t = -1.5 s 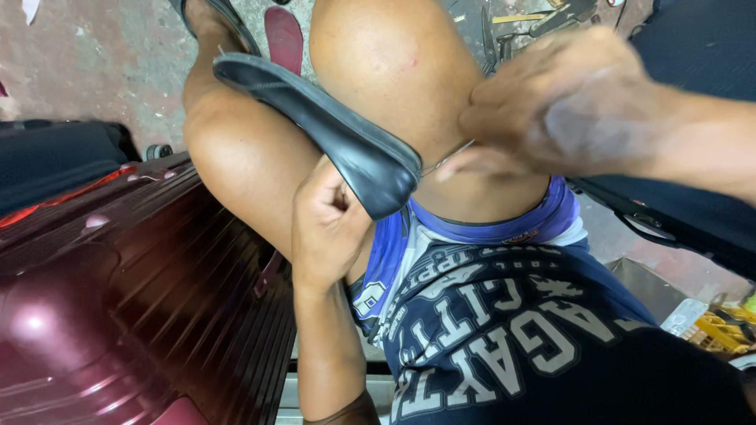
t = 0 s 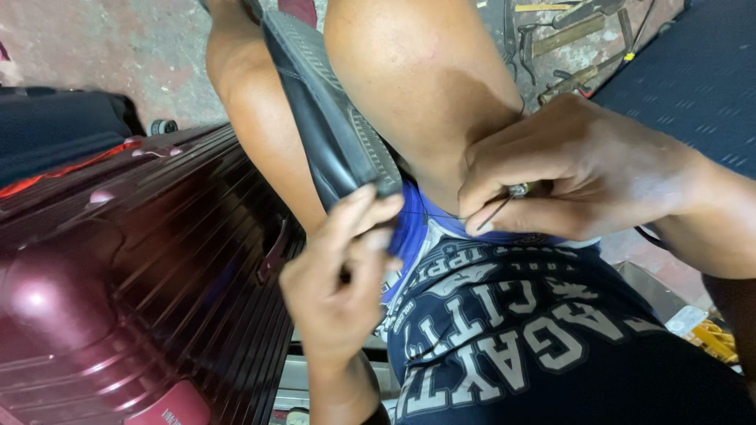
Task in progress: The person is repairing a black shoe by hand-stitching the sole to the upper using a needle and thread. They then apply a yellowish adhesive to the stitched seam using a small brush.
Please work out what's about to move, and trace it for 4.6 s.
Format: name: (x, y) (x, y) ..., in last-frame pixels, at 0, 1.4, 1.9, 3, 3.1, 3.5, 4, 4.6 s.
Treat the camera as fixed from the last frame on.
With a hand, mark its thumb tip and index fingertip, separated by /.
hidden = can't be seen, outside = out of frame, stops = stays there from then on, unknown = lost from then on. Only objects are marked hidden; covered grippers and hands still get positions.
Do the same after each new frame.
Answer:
black flat shoe: (333, 118) (344, 122) (366, 120) (366, 124) (365, 130) (367, 130) (356, 121) (356, 134)
wooden-handled stitching awl: (520, 190) (489, 171) (477, 163) (512, 168) (531, 171) (474, 178) (451, 183) hidden
black thread: (416, 215) (476, 88) (495, 76) (477, 93) (483, 88) (501, 78) (492, 88) (506, 57)
left hand: (386, 236)/(345, 189) (333, 192)/(321, 163) (384, 182)/(361, 199) (406, 190)/(398, 184) (404, 193)/(386, 197) (395, 191)/(383, 183) (403, 196)/(408, 182) (400, 193)/(400, 181)
right hand: (482, 229)/(480, 222) (466, 196)/(423, 154) (430, 201)/(409, 136) (494, 220)/(444, 124) (514, 220)/(450, 125) (454, 201)/(468, 176) (407, 209)/(435, 203) (456, 139)/(450, 156)

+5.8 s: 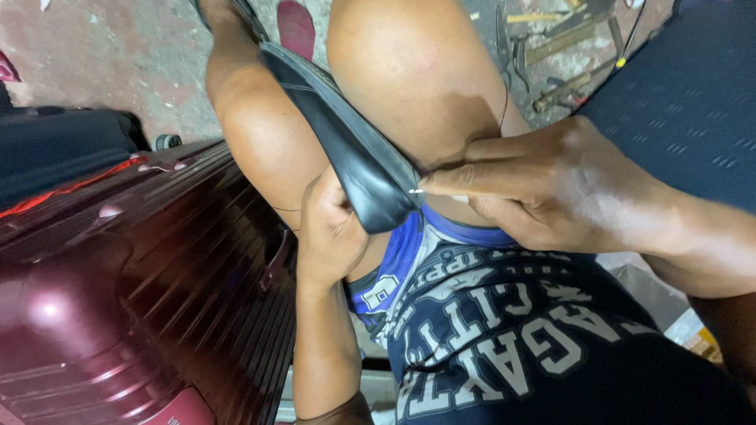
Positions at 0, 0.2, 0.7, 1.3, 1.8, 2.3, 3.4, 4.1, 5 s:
black flat shoe: (348, 142) (343, 149) (294, 159) (300, 126) (327, 115) (319, 114) (321, 113) (324, 119) (302, 86)
wooden-handled stitching awl: (425, 191) (399, 214) (339, 260) (368, 208) (389, 169) (400, 147) hidden (417, 169) (509, 248)
left hand: (384, 186)/(385, 175) (369, 201)/(367, 180) (301, 210)/(326, 181) (341, 177)/(348, 169) (366, 168)/(369, 152) (382, 162)/(366, 142) (385, 161)/(365, 141) (352, 161)/(357, 155) (379, 201)/(379, 179)
right hand: (468, 192)/(434, 186) (449, 204)/(411, 195) (419, 232)/(367, 216) (438, 198)/(389, 176) (459, 172)/(403, 155) (466, 174)/(428, 146) (419, 161)/(431, 153) (423, 176)/(399, 132) (428, 185)/(432, 154)

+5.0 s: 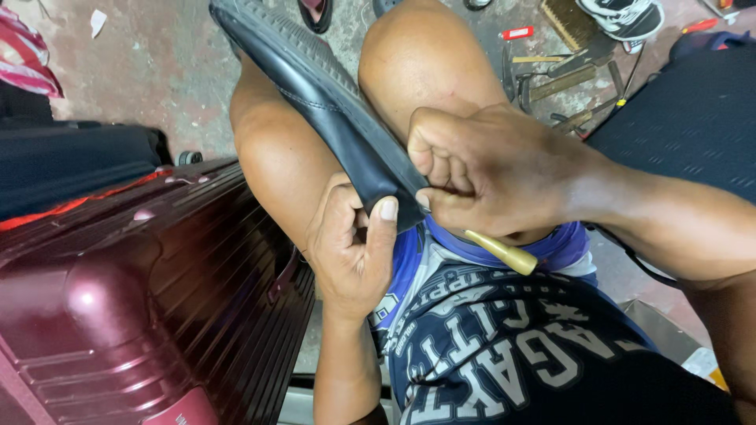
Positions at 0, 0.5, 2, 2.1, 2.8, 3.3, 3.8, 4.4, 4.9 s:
black flat shoe: (325, 106) (349, 125) (347, 107) (347, 115) (358, 124) (348, 115) (351, 108) (350, 98) (322, 81)
wooden-handled stitching awl: (496, 250) (496, 250) (496, 250) (496, 250) (395, 136) (366, 68) (385, 39) (417, 48) (427, 147)
left hand: (387, 211)/(388, 191) (390, 192)/(388, 197) (346, 126)/(355, 141) (340, 116)/(355, 129) (340, 103)/(355, 96) (322, 99)/(333, 83) (329, 93)/(338, 71) (335, 91)/(342, 59) (315, 111)/(309, 56)
right hand: (432, 200)/(437, 171) (441, 191)/(421, 158) (386, 152)/(393, 141) (383, 146)/(393, 138) (403, 165)/(382, 123) (383, 167)/(348, 98) (390, 150)/(353, 81) (399, 145)/(365, 75) (393, 142)/(363, 88)

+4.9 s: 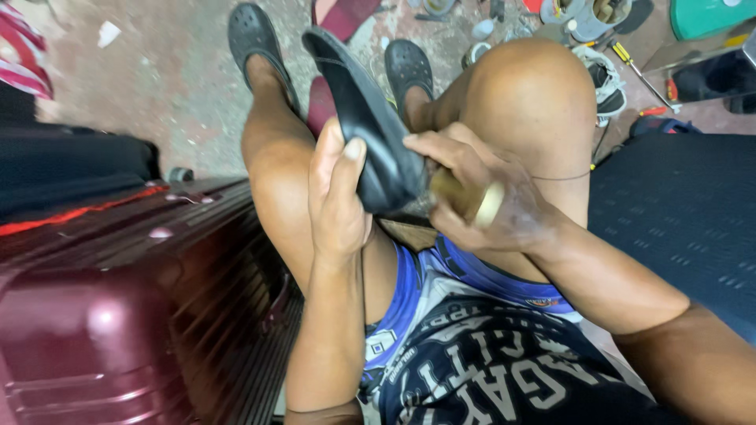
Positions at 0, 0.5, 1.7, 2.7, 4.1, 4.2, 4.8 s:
black flat shoe: (369, 124) (351, 112) (371, 105) (382, 116) (363, 123) (367, 140) (382, 138)
wooden-handled stitching awl: (464, 197) (485, 265) (485, 265) (485, 265) (454, 204) (471, 182) (457, 205)
black thread: (561, 177) (561, 177) (561, 177) (561, 177) (455, 208) (458, 201) (565, 184)
left hand: (355, 149)/(353, 97) (385, 195)/(383, 173) (403, 204)/(400, 196) (364, 206)/(373, 138) (403, 169)/(400, 173) (391, 163)/(392, 170) (420, 197)/(413, 187)
right hand: (430, 187)/(412, 138) (431, 194)/(428, 164) (438, 205)/(438, 172) (443, 197)/(442, 178) (449, 205)/(488, 191) (463, 200)/(515, 184) (450, 126)/(404, 151)

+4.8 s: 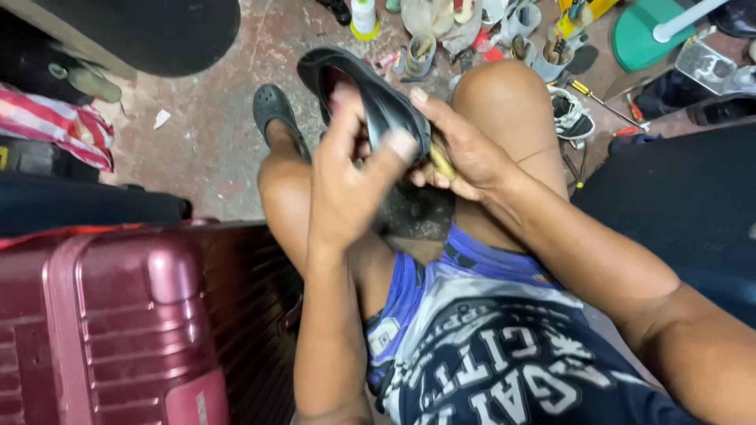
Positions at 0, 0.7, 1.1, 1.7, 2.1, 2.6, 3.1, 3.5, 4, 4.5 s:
black flat shoe: (369, 104) (389, 140) (386, 149) (381, 136) (385, 110) (389, 86) (392, 75) (399, 82) (398, 84) (382, 94)
wooden-handled stitching awl: (439, 159) (433, 112) (426, 117) (435, 115) (444, 126) (469, 111) (456, 115) (460, 125) (456, 123) hidden
left hand: (397, 131)/(393, 130) (359, 100)/(381, 106) (355, 99)/(376, 104) (366, 120)/(382, 124) (394, 133)/(389, 135) (391, 146)/(386, 138) (417, 151)/(408, 147) (430, 145)/(409, 135) (407, 145)/(401, 137) (376, 133)/(372, 118)
right hand: (424, 96)/(394, 128) (397, 146)/(392, 88) (402, 138)/(390, 93) (403, 162)/(398, 107) (403, 161)/(424, 119) (433, 139)/(438, 111) (435, 130)/(433, 99) (439, 131)/(444, 103) (434, 132)/(438, 107) (654, 286)/(616, 278)

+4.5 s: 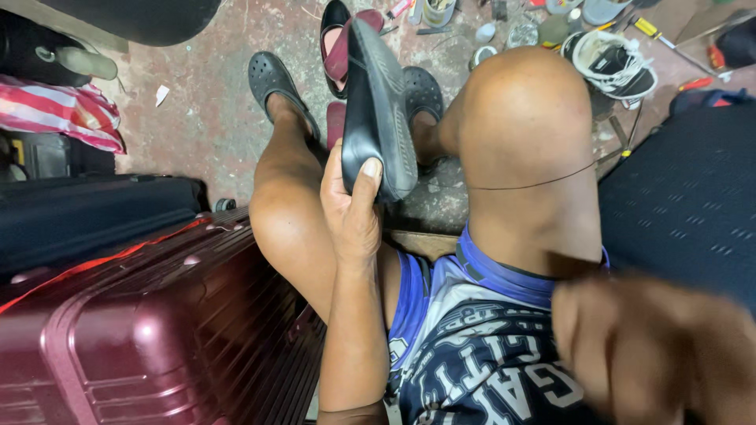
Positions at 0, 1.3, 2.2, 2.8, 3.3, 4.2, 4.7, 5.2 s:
black flat shoe: (378, 112) (359, 100) (374, 83) (342, 121) (376, 104) (398, 177) (411, 218) (411, 218)
glass glue jar: (482, 60) (482, 60) (482, 60) (482, 60) (474, 44) (401, 190) (363, 177) (383, 170)
white jar lid: (486, 56) (486, 56) (486, 56) (486, 56) (494, 37) (409, 157) hidden hidden
flat wooden glue stick: hidden (558, 107) (546, 107) (475, 57) (510, 33) (386, 147) (412, 145) (442, 143)
left hand: (373, 162)/(368, 138) (346, 115)/(338, 97) (352, 74)/(347, 71) (339, 152)/(333, 150) (344, 132)/(371, 159) (441, 195)/(388, 155) (357, 210)/(386, 165) (413, 203)/(386, 150)
right hand: outside/(655, 409) (511, 124)/(506, 121) (557, 120)/(559, 112) (476, 84)/(488, 46) (489, 46)/(497, 36) (394, 178)/(410, 140) (507, 19)/(513, 6) unknown

